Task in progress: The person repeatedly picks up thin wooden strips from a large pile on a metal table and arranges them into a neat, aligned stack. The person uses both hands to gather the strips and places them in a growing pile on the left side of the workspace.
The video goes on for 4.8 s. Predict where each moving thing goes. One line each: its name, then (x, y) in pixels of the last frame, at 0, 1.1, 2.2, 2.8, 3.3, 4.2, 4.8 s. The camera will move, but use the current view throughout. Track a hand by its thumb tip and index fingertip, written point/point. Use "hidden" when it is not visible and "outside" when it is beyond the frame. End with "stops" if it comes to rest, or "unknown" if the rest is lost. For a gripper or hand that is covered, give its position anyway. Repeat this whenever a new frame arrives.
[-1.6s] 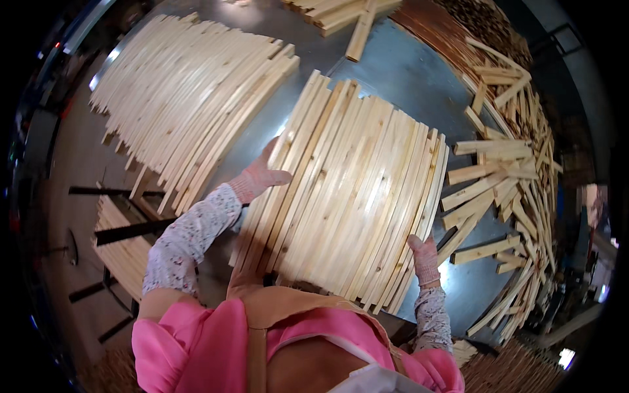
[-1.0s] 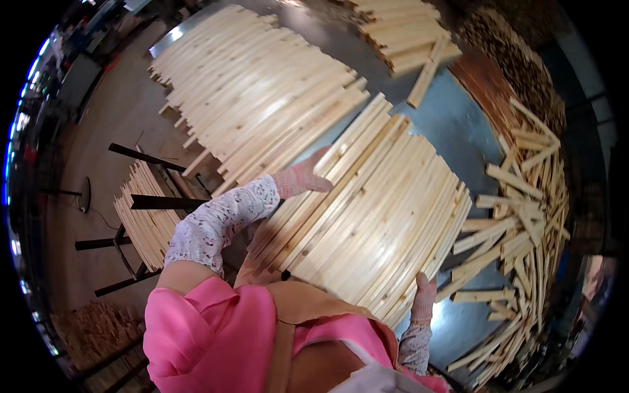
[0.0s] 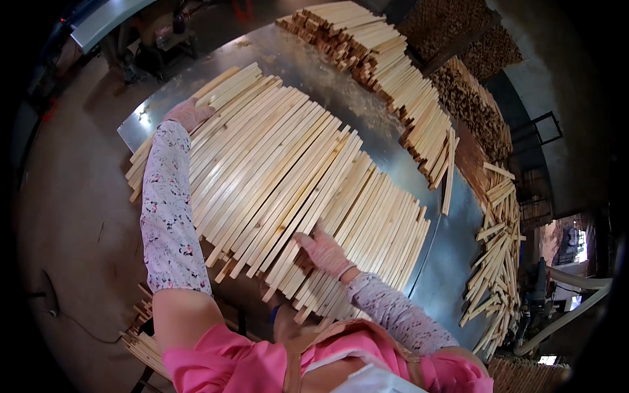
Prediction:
wide bundle of wooden strips: (263, 177) (322, 195) hidden hidden hidden hidden hidden
pair of wooden strips: hidden hidden (452, 264) (455, 264) (389, 256) hidden hidden
flat wooden strip: hidden hidden (486, 243) (489, 245) (479, 263) (426, 290) outside
left hand: (213, 110)/(195, 100) (227, 139)/(211, 116) (446, 290)/(442, 288) (455, 270)/(446, 278) (381, 289)/(378, 276) (409, 300)/(411, 288) outside
right hand: (293, 240)/(311, 214) (353, 260)/(353, 250) (480, 247)/(482, 252) (477, 247)/(480, 249) (473, 280)/(473, 271) (471, 251)/(476, 246) (476, 259)/(477, 256)

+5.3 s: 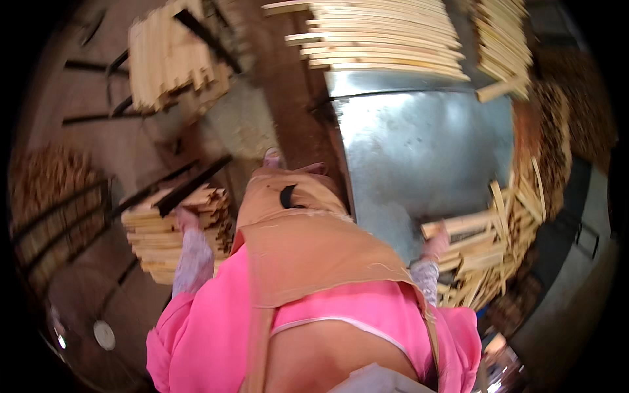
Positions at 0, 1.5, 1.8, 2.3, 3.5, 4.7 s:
small bunch of wooden strips: hidden hidden hidden (453, 254) (441, 205) (387, 65)
left hand: (190, 202)/(194, 211) (329, 27)/(336, 18) (333, 14)/outside (428, 226)/(433, 216) (406, 226)/(402, 215) (330, 30)/(332, 4)
right hand: (428, 229)/(439, 221) (350, 73)/(359, 76) (431, 190)/(435, 199) (433, 253)/(440, 260) (429, 232)/(443, 231) (449, 164)/(459, 149)

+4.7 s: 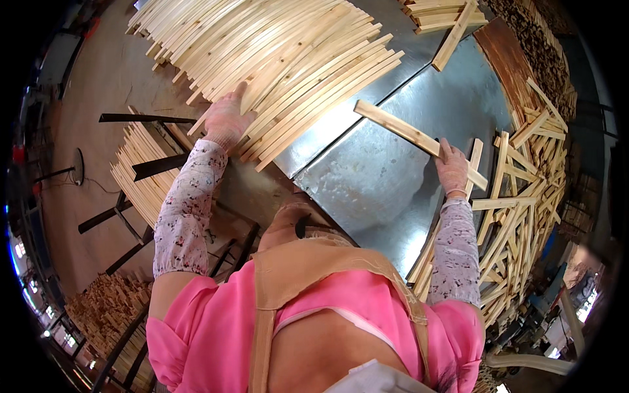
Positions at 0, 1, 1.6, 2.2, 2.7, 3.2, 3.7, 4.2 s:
flat wooden strip: (418, 140) (379, 77) (347, 100) (420, 135) (454, 171) (514, 199) (552, 166) (552, 166)
knotty wooden strip: hidden (346, 96) (295, 49) (308, 72) (304, 74) (304, 74) hidden hidden
flat wooden strip: hidden hidden hidden hidden hidden hidden (437, 189) (443, 204)
left hand: (253, 114)/(239, 84) (319, 142)/(307, 109) (261, 114)/(246, 85) (251, 127)/(247, 97) (374, 201)/(372, 186) (410, 218)/(407, 204) (400, 215)/(391, 203) (465, 173)/(457, 169)
right hand: (438, 157)/(442, 136) (348, 109)/(339, 106) (339, 100)/(324, 99) (389, 152)/(378, 134) (411, 168)/(404, 154) (458, 199)/(457, 191) (494, 164)/(506, 156) (457, 204)/(458, 193)

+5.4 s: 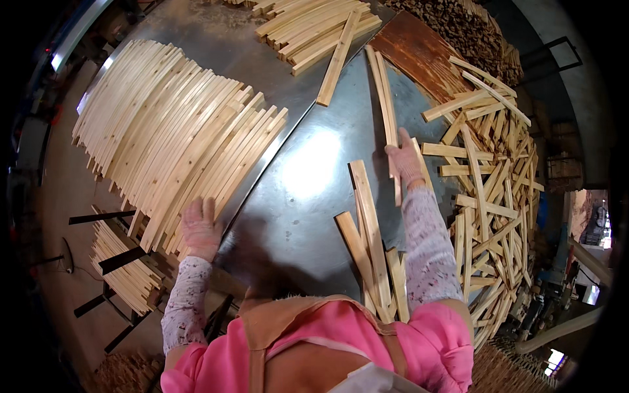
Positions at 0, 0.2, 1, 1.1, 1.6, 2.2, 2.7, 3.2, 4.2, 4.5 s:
long wooden strip: (339, 56) (339, 56) (342, 44) (351, 48) (358, 90) (364, 94) (354, 78) (281, 53) hidden hidden
pair of wooden strips: (386, 123) (333, 193) (254, 179) (254, 179) (254, 179) (254, 179) (254, 179) (254, 179) hidden hidden
small bunch of wooden strips: (334, 44) (334, 44) (331, 31) (336, 32) (348, 33) (353, 36) (336, 27) (340, 28) (340, 28) hidden
left hand: (218, 222)/(209, 199) (231, 202)/(221, 179) (314, 73)/(311, 55) (314, 66)/(310, 53) (326, 65)/(311, 49) (327, 69)/(313, 50) (320, 44)/(313, 41) (274, 47)/(266, 52) (259, 148)/(265, 123) (263, 187)/(272, 170)
right hand: (384, 146)/(392, 133) (305, 219)/(312, 216) (328, 92)/(350, 82) (337, 96)/(352, 90) (348, 146)/(347, 138) (346, 146)/(347, 135) (350, 153)/(350, 143) (321, 81)/(315, 80) (334, 62)/(337, 61) (409, 229)/(418, 225)

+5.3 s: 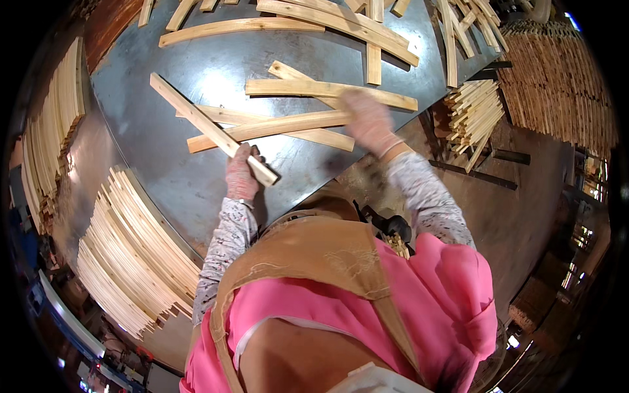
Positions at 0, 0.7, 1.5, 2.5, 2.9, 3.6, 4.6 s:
flat wooden strip: (208, 126) (180, 157) (171, 239) hidden hidden hidden hidden
pair of wooden strips: (329, 92) (354, 68) (227, 133) (177, 214) (178, 227) hidden hidden
flat wooden strip: (270, 128) (270, 128) (226, 125) hidden hidden hidden hidden
flat wooden strip: (275, 126) (275, 126) (275, 126) (235, 100) (194, 200) hidden hidden
long wooden strip: (241, 26) (241, 26) (241, 26) (241, 26) (241, 26) (237, 31) (192, 135)
left hand: (248, 144)/(249, 145) (220, 172)/(218, 174) (218, 196)/(207, 190) (216, 241)/(188, 241) (187, 277)/(181, 277) (251, 120)/(241, 115) (232, 179)/(225, 182)
right hand: (351, 119)/(342, 100) (420, 116)/(418, 89) (264, 164)/(265, 157) (262, 134)/(261, 107) (194, 230)/(186, 199) (301, 37)/(304, 18) (332, 12)/outside

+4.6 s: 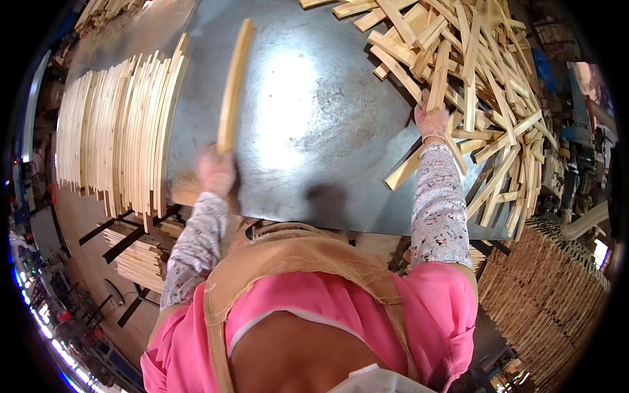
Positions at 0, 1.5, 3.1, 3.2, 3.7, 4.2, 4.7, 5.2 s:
long wooden strip: (233, 90) (190, 109) hidden hidden hidden hidden hidden hidden
flat wooden strip: (438, 79) (361, 76) hidden hidden hidden hidden hidden hidden
flat wooden strip: hidden hidden (353, 88) (327, 118) (300, 123) hidden hidden hidden
long wooden strip: hidden hidden outside outside (300, 41) (254, 75) (190, 123) hidden
pair of wooden strips: hidden hidden (432, 112) (432, 112) (432, 112) (422, 75) (248, 113) (183, 136)
left hand: (226, 153)/(220, 149) (177, 174)/(169, 153) (340, 149)/(338, 139) (334, 156)/(330, 151) (270, 68)/(265, 41) (236, 103)/(246, 104) (202, 161)/(206, 151) (115, 184)/(113, 175)
right hand: (417, 104)/(430, 92) (366, 151)/(383, 128) (395, 178)/(402, 167) (393, 170)/(401, 160) (334, 157)/(336, 128) (434, 134)/(452, 114) (236, 129)/(253, 116) (215, 162)/(223, 148)

